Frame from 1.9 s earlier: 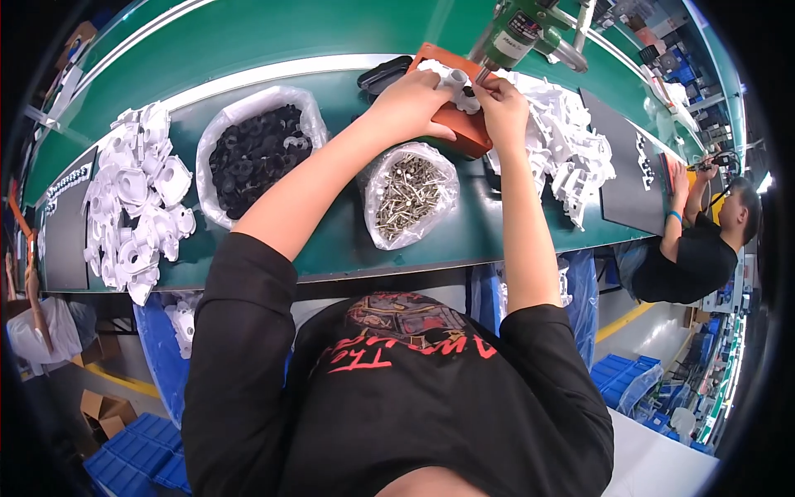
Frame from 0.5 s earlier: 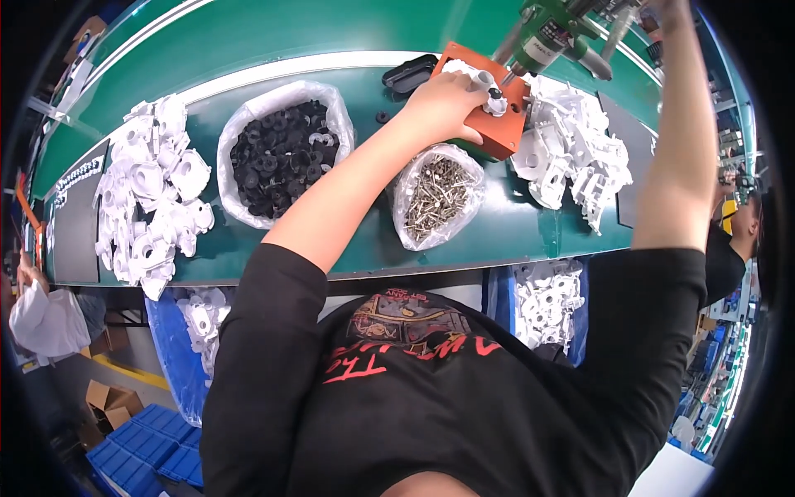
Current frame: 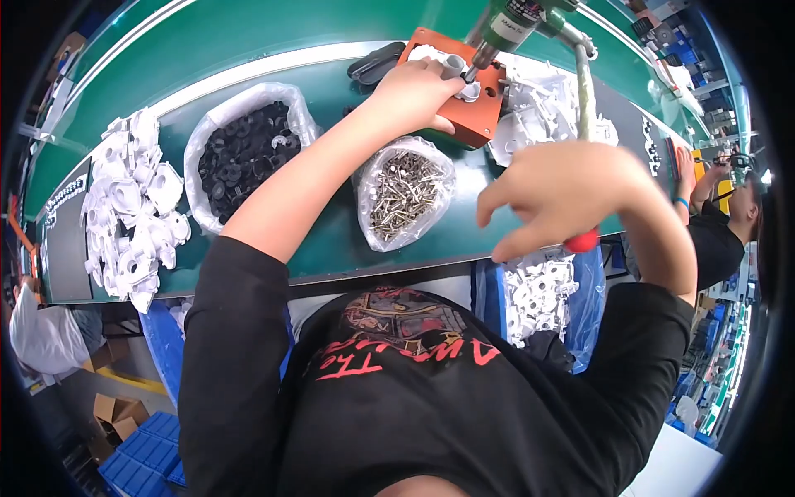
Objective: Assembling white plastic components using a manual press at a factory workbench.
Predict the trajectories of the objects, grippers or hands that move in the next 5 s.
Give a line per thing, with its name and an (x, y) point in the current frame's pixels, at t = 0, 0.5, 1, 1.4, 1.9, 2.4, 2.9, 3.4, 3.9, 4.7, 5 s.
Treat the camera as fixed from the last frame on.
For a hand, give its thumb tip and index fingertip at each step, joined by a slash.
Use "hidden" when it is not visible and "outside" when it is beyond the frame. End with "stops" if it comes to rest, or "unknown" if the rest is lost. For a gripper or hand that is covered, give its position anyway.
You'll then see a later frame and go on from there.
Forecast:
metal press lever with red knob: (586, 114) (602, 80) (621, 23) stops
white plastic housing assembly: (445, 70) (459, 78) (452, 74) (311, 12) (471, 19) stops
white plastic plate with posts: hidden hidden hidden (590, 176) (619, 196) (617, 192) (385, 239) (391, 236) (393, 229) (428, 191) (402, 118)
white plastic cover with socket: hidden hidden hidden hidden (125, 199) (132, 226) (363, 226) (373, 225) (375, 220) (405, 180) (389, 102)
left hand: (450, 128)/(459, 88) (464, 99)/(450, 55) (466, 73)/(459, 40) (340, 23)/(333, 11) (141, 205)/(124, 199) (134, 230)/(131, 217) (341, 215)/(350, 192) (351, 209)/(360, 192) (352, 205)/(360, 192) (396, 230)/(385, 203) (376, 145)/(363, 131)
right hand: (512, 248)/(509, 208) outside (601, 199)/(614, 186) (586, 191)/(595, 187) (629, 212)/(625, 196) (640, 209)/(650, 183) (367, 277)/(398, 192) (384, 258)/(401, 183) (387, 250)/(414, 177) (415, 209)/(422, 151) (448, 185)/(453, 157)

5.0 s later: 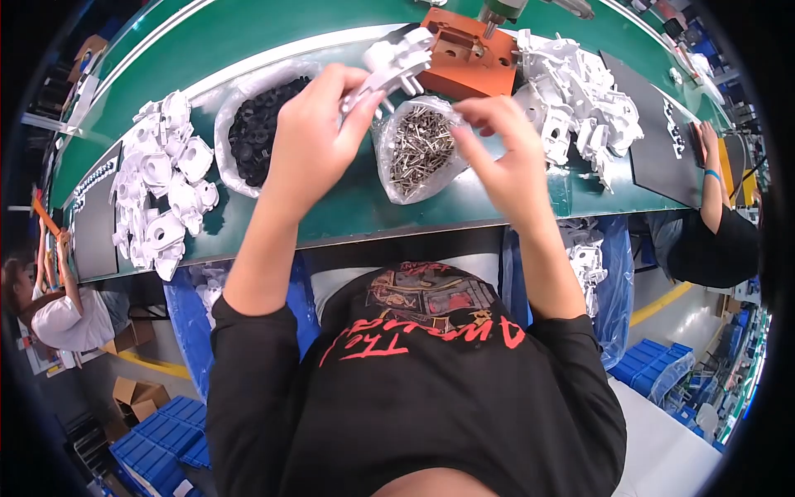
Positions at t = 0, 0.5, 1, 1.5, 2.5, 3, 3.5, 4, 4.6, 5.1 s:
white plastic plate with posts: (399, 67) (473, 54) (464, 47) stops
white plastic cover with socket: (389, 60) (471, 46) (462, 40) stops
black plastic washer: hidden hidden hidden hidden (243, 154) (352, 60) (428, 50) (478, 50) stops
small metal pin: hidden hidden hidden (421, 158) (458, 129) (486, 123) (501, 141) (496, 124) (495, 50) (488, 46)
left hand: (380, 97)/(367, 87) (450, 55)/(449, 52) (447, 46)/(452, 42) (452, 59)/(450, 52) (244, 157)/(232, 159) (345, 60)/(335, 62) (471, 24)/(468, 25) (471, 44)/(472, 37) (455, 69)/(456, 44) (451, 89)/(458, 59)
right hand: (453, 134)/(456, 109) (423, 161)/(424, 151) (422, 161)/(425, 154) (428, 161)/(427, 155) (465, 135)/(463, 127) (489, 131)/(488, 119) (506, 147)/(504, 139) (502, 130)/(500, 123) (499, 50)/(501, 49) (487, 44)/(493, 45)

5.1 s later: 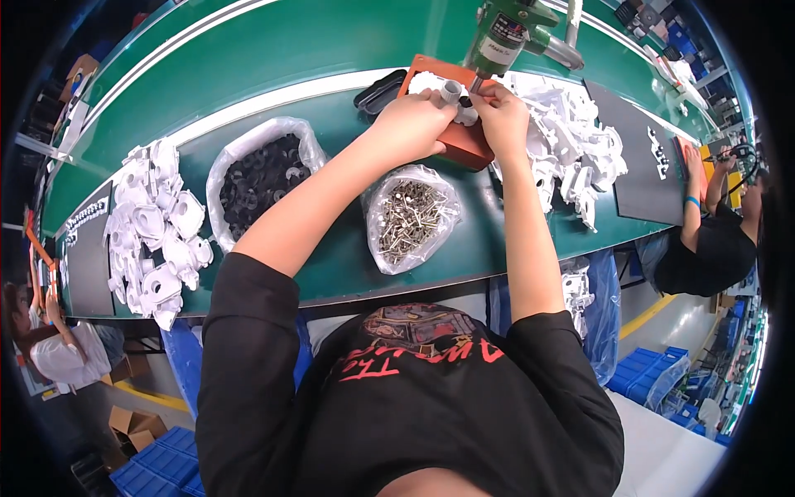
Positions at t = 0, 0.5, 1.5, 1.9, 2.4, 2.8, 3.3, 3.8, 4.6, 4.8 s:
metal press lever with red knob: (574, 20) (574, 20) (567, 9) (567, 118) (568, 36) (575, 14) stops
white plastic plate with posts: (447, 98) (442, 97) (437, 98) (442, 95) (453, 107) (474, 108) (340, 48) (242, 86) stops
white plastic cover with socket: (443, 89) (439, 89) (435, 90) (438, 88) (447, 96) (467, 98) (335, 45) (262, 66) stops
white plastic plate with posts: hidden hidden hidden hidden hidden hidden (581, 198) (610, 212) (448, 206) (414, 222)
white plastic cover with socket: hidden hidden hidden hidden hidden hidden hidden (178, 214) (352, 187) (383, 213)
left hand: (436, 144)/(443, 113) (436, 144)/(445, 111) (434, 146)/(438, 114) (433, 148)/(436, 119) (446, 98)/(430, 73) (465, 95)/(460, 65) (351, 44)/(322, 29) (192, 209)/(171, 194) (302, 182)/(303, 138) (406, 224)/(381, 164)

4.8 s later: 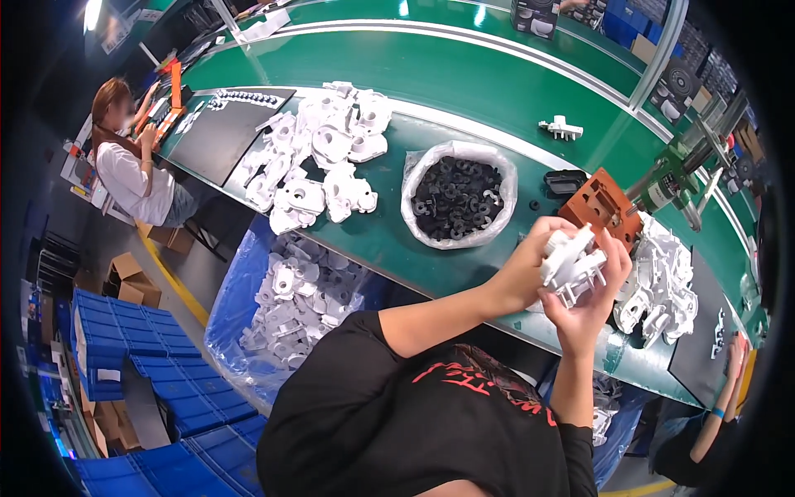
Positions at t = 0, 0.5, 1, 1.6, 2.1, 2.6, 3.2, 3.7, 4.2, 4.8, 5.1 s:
white plastic plate with posts: (580, 272) (556, 275) (582, 249) (605, 193) (613, 212) (620, 213) (616, 212) (614, 216) (607, 213) stops
white plastic cover with socket: (565, 256) (543, 266) (574, 230) (606, 186) (614, 204) (620, 206) (617, 205) (615, 209) (609, 207) stops
left hand: (574, 271)/(576, 227) (541, 292)/(562, 262) (551, 263)/(546, 228) (588, 190)/(590, 184) (594, 206)/(601, 204) (606, 210)/(616, 208) (611, 216)/(620, 202) (602, 216)/(603, 211) (488, 192)/(490, 180) (470, 205)/(466, 193) (462, 193)/(458, 186)
right hand: (540, 292)/(605, 233) (534, 300)/(565, 231) (567, 274)/(606, 220) (541, 282)/(552, 267) (543, 284)/(552, 274) (553, 285)/(557, 275) (552, 284)/(558, 279) (555, 286)/(561, 280) (558, 282)/(563, 278) (557, 280)/(560, 275) (550, 277)/(554, 273)

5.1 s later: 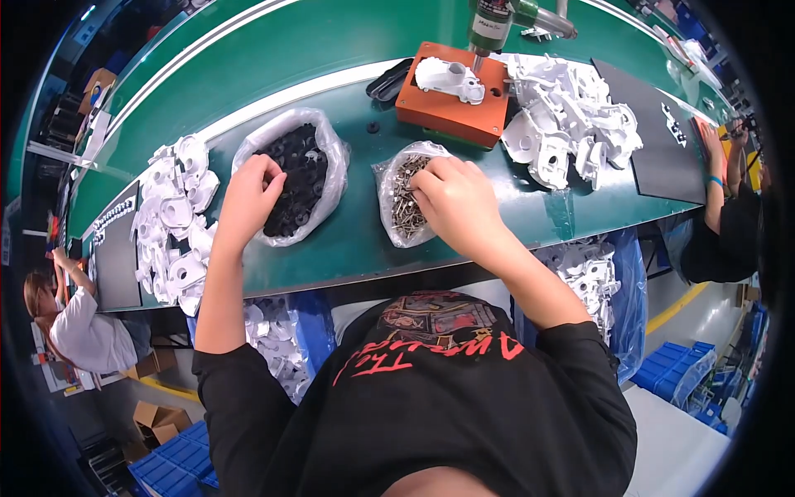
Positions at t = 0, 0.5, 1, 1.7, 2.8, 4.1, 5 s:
white plastic plate with posts: (448, 83) (448, 83) (448, 83) (448, 83) (448, 83) (464, 88) (467, 88)
black plastic washer: hidden hidden (299, 163) (306, 147) hidden (474, 81) (475, 83)
small metal pin: hidden (421, 180) (411, 176) (463, 169) (503, 144) (477, 79) (478, 79)
left hand: (282, 176)/(276, 173) (297, 180)/(292, 172) (299, 172)/(291, 165) (302, 157)/(298, 144) (448, 36)/(445, 38) (465, 86)/(465, 68) (469, 89)/(465, 70)
right hand: (423, 193)/(422, 186) (431, 181)/(432, 175) (425, 188)/(413, 167) (471, 176)/(463, 162) (509, 142)/(503, 132) (478, 75)/(479, 72) (480, 78)/(480, 75)

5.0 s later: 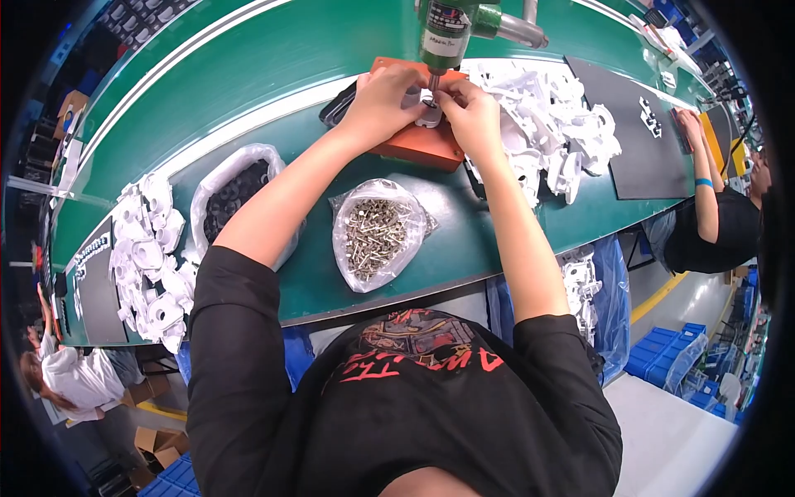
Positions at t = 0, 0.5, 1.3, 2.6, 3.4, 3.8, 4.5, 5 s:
metal press lever with red knob: (530, 10) (530, 10) (530, 10) (530, 10) (530, 10) (530, 10) outside (512, 91)
white plastic plate with posts: (422, 108) (421, 108) (424, 109) (410, 104) (404, 100) (410, 102) (414, 101) (398, 104)
white plastic cover with socket: (416, 96) (416, 95) (419, 95) (405, 93) (401, 92) (406, 91) (410, 90) (392, 93)
left hand: (426, 107)/(422, 85) (425, 108)/(419, 83) (421, 109)/(423, 101) (395, 114)/(398, 98) (399, 120)/(403, 102) (412, 118)/(423, 95) (410, 128)/(425, 105) (411, 132)/(404, 98)
right hand: (438, 93)/(439, 88) (438, 94)/(440, 91) (439, 93)/(443, 89) (438, 101)/(438, 91) (435, 109)/(435, 97) (445, 110)/(443, 97) outside (535, 272)/(531, 218)

